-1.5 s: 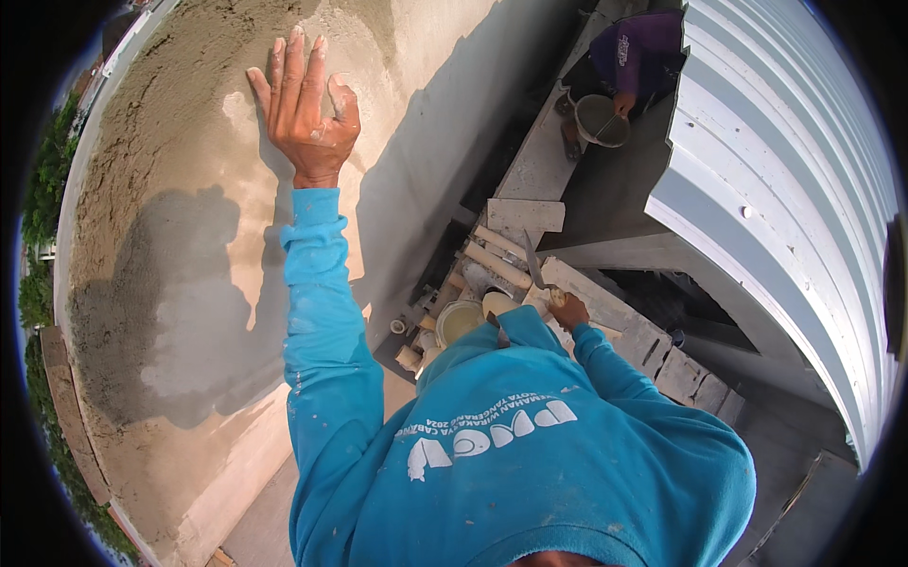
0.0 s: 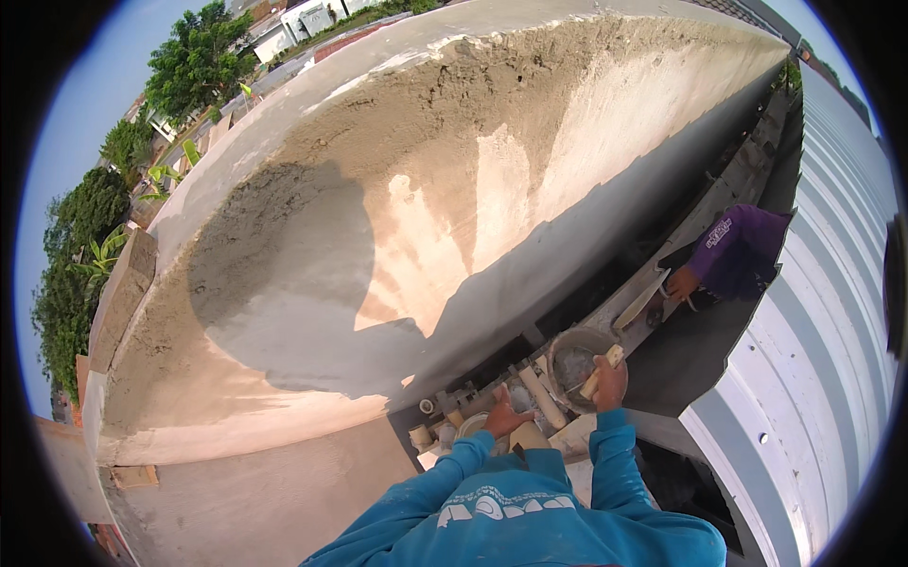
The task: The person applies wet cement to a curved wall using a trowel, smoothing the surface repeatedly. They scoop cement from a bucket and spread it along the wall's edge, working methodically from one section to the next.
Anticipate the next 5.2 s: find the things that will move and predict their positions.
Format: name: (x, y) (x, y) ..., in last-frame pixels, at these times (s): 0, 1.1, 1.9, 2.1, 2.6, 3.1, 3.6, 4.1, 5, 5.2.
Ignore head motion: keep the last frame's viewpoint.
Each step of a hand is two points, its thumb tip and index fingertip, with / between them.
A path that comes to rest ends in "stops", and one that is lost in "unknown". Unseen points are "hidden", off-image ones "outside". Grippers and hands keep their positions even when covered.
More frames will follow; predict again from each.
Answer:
steel trowel with wooden handle: (629, 318) (504, 379) (496, 396) (480, 399) (451, 403) (441, 425) (445, 422) (461, 415) stops
dark cement bucket with wire handle: (583, 367) (413, 431) (461, 392) (457, 386) (438, 396) (414, 433) (428, 420) (444, 398) stops
small clear plastic cup: hidden hidden hidden hidden (492, 449) (497, 460) (502, 445) (454, 439) (504, 432) hidden
left hand: (537, 415)/(498, 384) (439, 407)/(429, 408) (436, 403)/(430, 400) (435, 400)/(427, 400) (411, 425)/(402, 422) (403, 439)/(397, 439) (405, 440)/(397, 435) (420, 432)/(413, 428) stops
right hand: (597, 358)/(604, 351) (525, 422)/(535, 402) (536, 423)/(533, 406) (505, 421)/(509, 405) (497, 445)/(498, 449) (485, 456)/(504, 468) (495, 448)/(509, 439) (459, 452)/(466, 435) (491, 433)/(506, 422) (475, 428)/(479, 414)

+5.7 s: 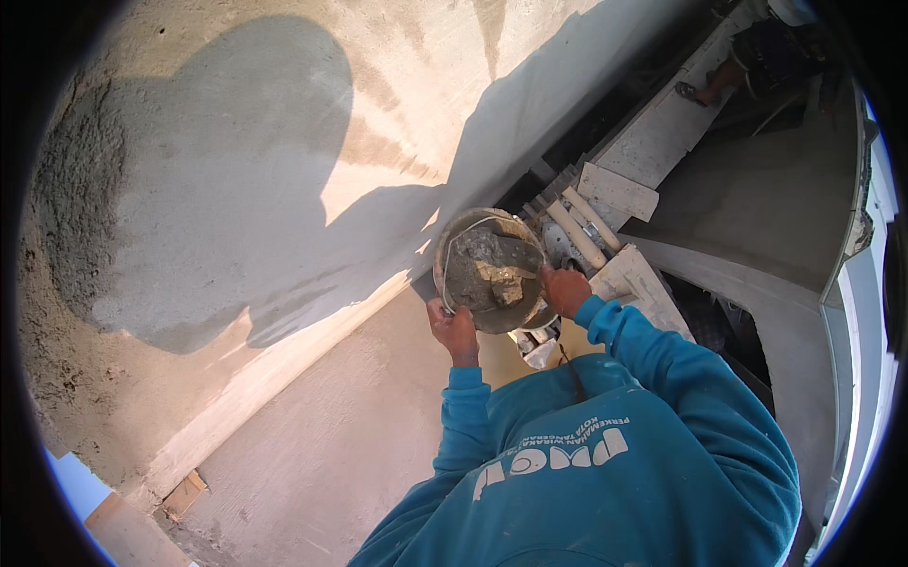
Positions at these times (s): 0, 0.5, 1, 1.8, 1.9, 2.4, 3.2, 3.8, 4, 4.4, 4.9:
steel trowel with wooden handle: (511, 274) (517, 287) (509, 259) (524, 249) (522, 248) (531, 250) (527, 265) (532, 274) (543, 283) (553, 253) (559, 226)
dark cement bucket with wire handle: (491, 269) (483, 267) (490, 244) (498, 239) (498, 235) (492, 225) (506, 227) (506, 226) (513, 223) (516, 221) (507, 205)
left hand: (463, 309)/(451, 303) (445, 308)/(433, 307) (450, 290)/(437, 289) (464, 286)/(449, 277) (466, 283)/(450, 275) (461, 271)/(444, 264) (473, 274)/(456, 263) (470, 271)/(453, 262) (477, 274)/(459, 263) (478, 271)/(460, 257) (468, 254)/(451, 241)
right hand: (543, 292)/(549, 275) (556, 313)/(547, 290) (546, 284)/(543, 270) (572, 247)/(568, 230) (564, 249)/(560, 234) (581, 286)/(577, 266) (557, 294)/(555, 267) (587, 290)/(584, 264) (592, 280)/(590, 253) (598, 308)/(590, 281) (590, 297)/(578, 280)

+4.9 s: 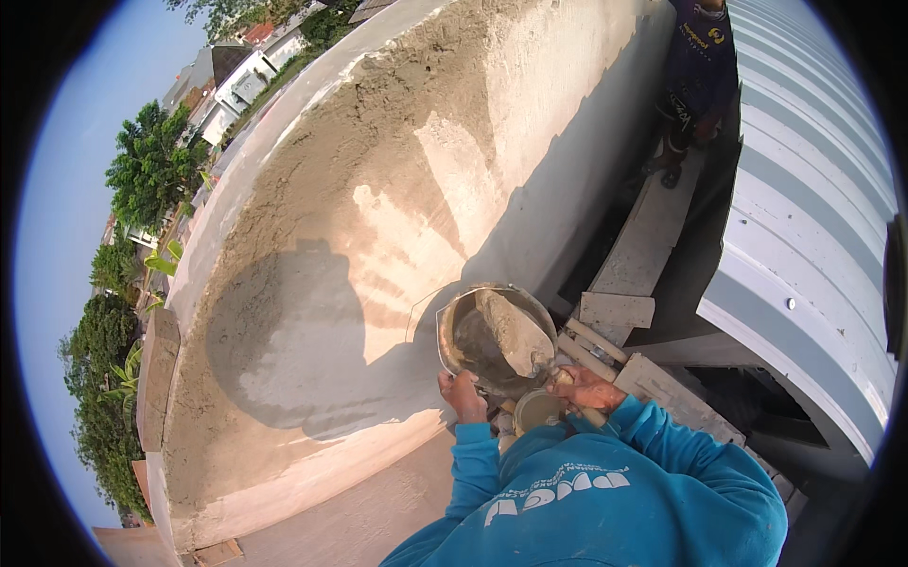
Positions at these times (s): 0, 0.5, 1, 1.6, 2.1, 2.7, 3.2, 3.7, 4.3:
steel trowel with wooden handle: (525, 347) (631, 106) (561, 28) (562, 32) (553, 22) (551, 16) (643, 74) (558, 35) (515, 219)
dark cement bucket with wire handle: (495, 339) (463, 377) (437, 423) (445, 407) (440, 416) (447, 410) (441, 403) (450, 410) (459, 394)
left hand: (470, 375)/(458, 366) (440, 415)/(428, 411) (426, 463)/(422, 459) (439, 454)/(430, 451) (433, 455)/(423, 454) (438, 457)/(432, 452) (428, 441)/(420, 441) (441, 457)/(436, 453) (442, 427)/(431, 429)
right hand: (551, 392)/(546, 383) (614, 137)/(601, 118) (514, 54)/(533, 47) (545, 58)/(535, 47) (512, 62)/(539, 49) (504, 47)/(511, 35) (562, 81)/(605, 78) (506, 65)/(524, 57) (524, 310)/(509, 277)

